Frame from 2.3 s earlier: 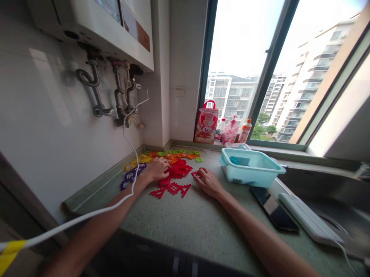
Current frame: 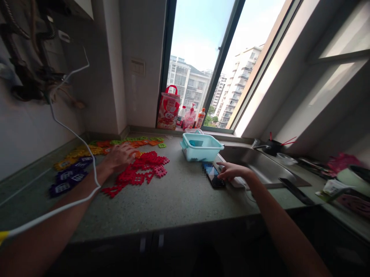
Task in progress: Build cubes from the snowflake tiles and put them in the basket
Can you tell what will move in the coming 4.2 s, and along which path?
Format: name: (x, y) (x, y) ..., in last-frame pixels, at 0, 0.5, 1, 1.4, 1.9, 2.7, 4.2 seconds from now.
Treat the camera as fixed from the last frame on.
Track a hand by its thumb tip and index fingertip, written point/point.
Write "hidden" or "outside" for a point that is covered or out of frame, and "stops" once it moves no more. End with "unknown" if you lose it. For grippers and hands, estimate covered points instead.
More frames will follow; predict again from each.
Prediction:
right hand: (217, 179)/(216, 164) (218, 185)/(212, 171) (223, 168)/(219, 161) (226, 175)/(217, 171) (223, 175)/(218, 170) (209, 173)/(216, 163) (170, 168)/(172, 168)

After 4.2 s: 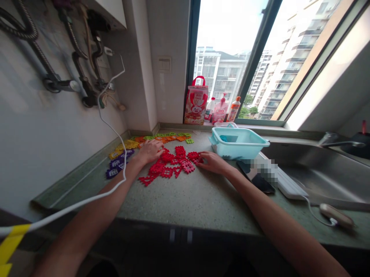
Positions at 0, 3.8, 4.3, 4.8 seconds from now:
left hand: (164, 149)/(163, 147) (164, 146)/(169, 145) (164, 152)/(162, 147) (173, 160)/(175, 153)

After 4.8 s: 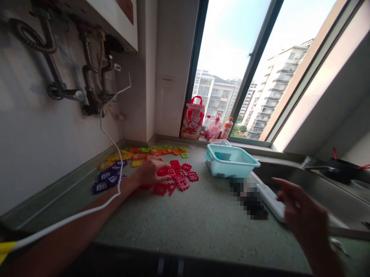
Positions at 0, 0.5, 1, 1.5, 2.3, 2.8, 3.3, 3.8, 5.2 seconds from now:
red square snowflake tile: (161, 189) (182, 204) (182, 204) (182, 204) (194, 190) (189, 170) (193, 196) (195, 195) (187, 183)
red square snowflake tile: (193, 177) (194, 179) (205, 178) (202, 185) (204, 188) (205, 190) hidden hidden hidden
left hand: (169, 176)/(170, 169) (184, 198)/(186, 191) (180, 185)/(179, 177) (180, 192)/(187, 181) (183, 187)/(185, 181) (176, 179)/(175, 177) (176, 167)/(178, 166) (181, 178)/(181, 177) (182, 189)/(181, 188)
right hand: (280, 192)/(271, 181) (195, 183)/(193, 178) (204, 179)/(201, 179) (198, 192)/(195, 181) (196, 200)/(189, 188) (197, 175)/(195, 175) (193, 204)/(190, 195) (196, 202)/(193, 196) (192, 188)/(192, 187)

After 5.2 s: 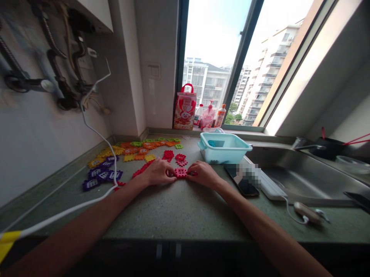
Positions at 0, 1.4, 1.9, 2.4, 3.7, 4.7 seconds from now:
red square snowflake tile: hidden (199, 170) (181, 172) (181, 174) (181, 173) hidden
right hand: (186, 177)/(186, 176) (199, 177)/(193, 164) (187, 180)/(179, 168) (189, 176)/(184, 165) (188, 178)/(188, 179) (177, 188)/(167, 180)

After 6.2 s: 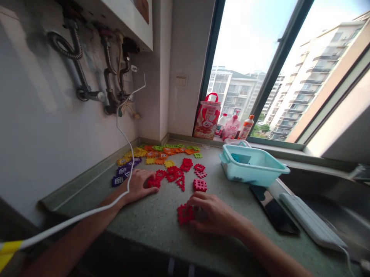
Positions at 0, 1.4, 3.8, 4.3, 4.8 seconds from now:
red square snowflake tile: (154, 182) (166, 188) (200, 182) stops
left hand: (159, 190)/(154, 181) (167, 193)/(170, 182) unknown
right hand: (194, 224)/(187, 211) (191, 203)/(187, 184) (204, 182)/(203, 170) (209, 178)/(207, 167) (210, 180)/(207, 167)

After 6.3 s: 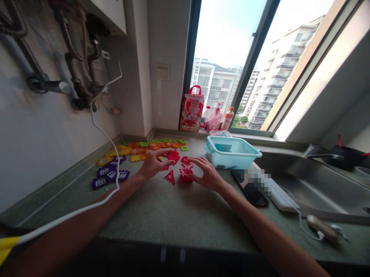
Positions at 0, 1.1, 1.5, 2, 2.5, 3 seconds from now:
left hand: (176, 163)/(174, 152) (179, 186)/(177, 178) (179, 187)/(178, 179) (184, 184)/(179, 180) (183, 183)/(179, 180) (182, 183)/(178, 177)
right hand: (188, 176)/(185, 161) (200, 178)/(196, 179) (199, 178)/(196, 181) (196, 182)/(197, 183) (196, 181)/(196, 183) (196, 179)/(198, 179)

